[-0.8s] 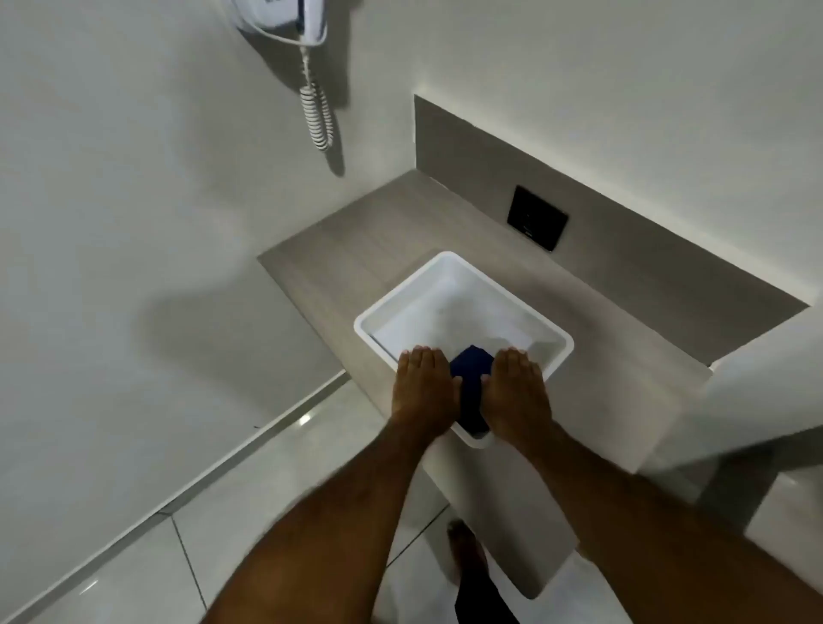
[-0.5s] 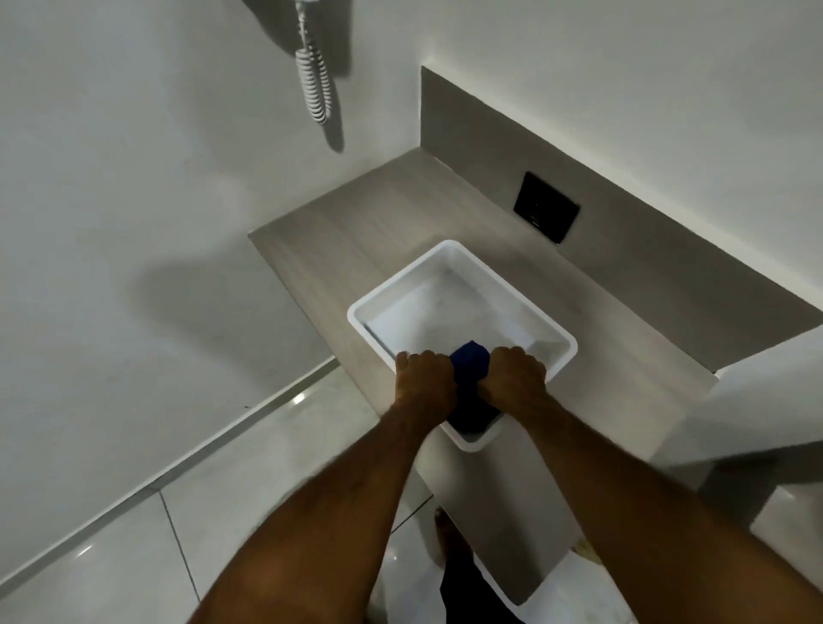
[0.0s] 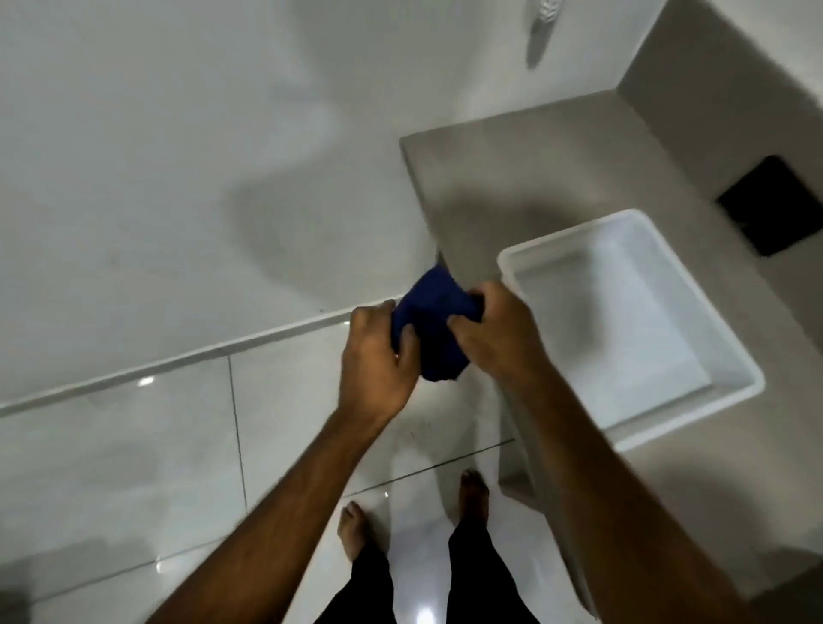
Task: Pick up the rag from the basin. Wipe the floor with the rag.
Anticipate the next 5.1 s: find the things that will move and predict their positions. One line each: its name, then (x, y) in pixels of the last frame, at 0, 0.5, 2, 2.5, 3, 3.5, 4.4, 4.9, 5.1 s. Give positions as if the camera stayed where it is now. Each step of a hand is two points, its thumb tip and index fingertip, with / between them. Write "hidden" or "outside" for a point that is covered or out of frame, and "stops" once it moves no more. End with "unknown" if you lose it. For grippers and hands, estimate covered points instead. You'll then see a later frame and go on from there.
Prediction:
blue rag: (437, 323) (396, 423) (432, 403) (411, 435) (413, 440) (404, 371) (407, 399) (431, 412) (403, 440)
left hand: (404, 327)/(407, 328) (365, 435)/(349, 414) (369, 429)/(356, 412) (368, 430)/(355, 414) (367, 430)/(356, 414) (366, 430)/(356, 414) (342, 431)/(324, 421) stops
right hand: (451, 316)/(458, 299) (403, 422)/(406, 415) (418, 410)/(429, 394) (397, 442)/(406, 422) (401, 450)/(407, 429) (394, 381)/(396, 361) (403, 412)/(395, 392) (423, 420)/(425, 399) (387, 447)/(401, 429)

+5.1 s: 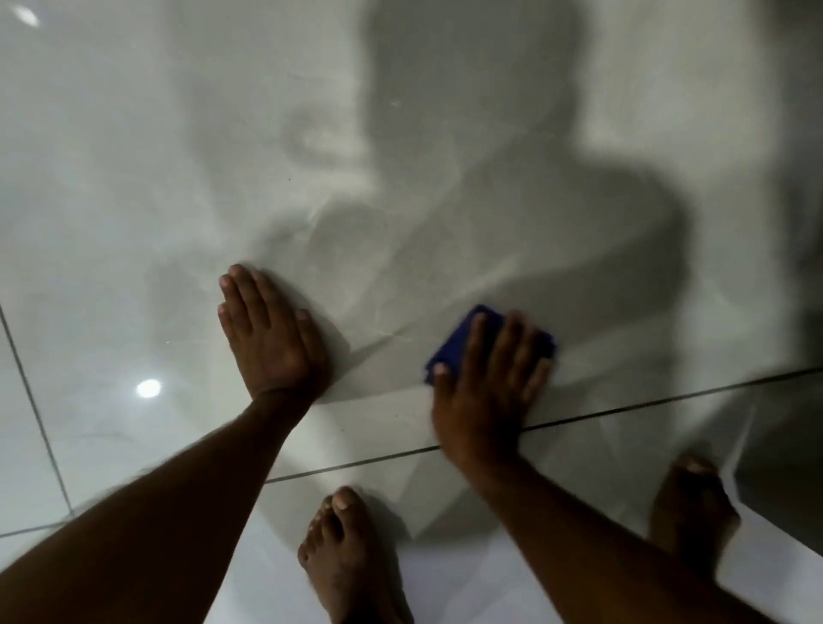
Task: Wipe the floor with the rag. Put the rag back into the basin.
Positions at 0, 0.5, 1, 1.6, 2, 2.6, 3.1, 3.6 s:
blue rag: (486, 350) (359, 173) (385, 139) (563, 340) (427, 540) hidden hidden hidden
left hand: (296, 311)/(251, 274) (296, 310)/(254, 273) (298, 310)/(253, 273) (312, 380)/(266, 340) (325, 472)/(262, 413) unknown
right hand: (439, 362)/(484, 316) (329, 218)/(318, 153) (346, 177)/(367, 107) (552, 348)/(598, 296) (417, 532)/(452, 488) unknown

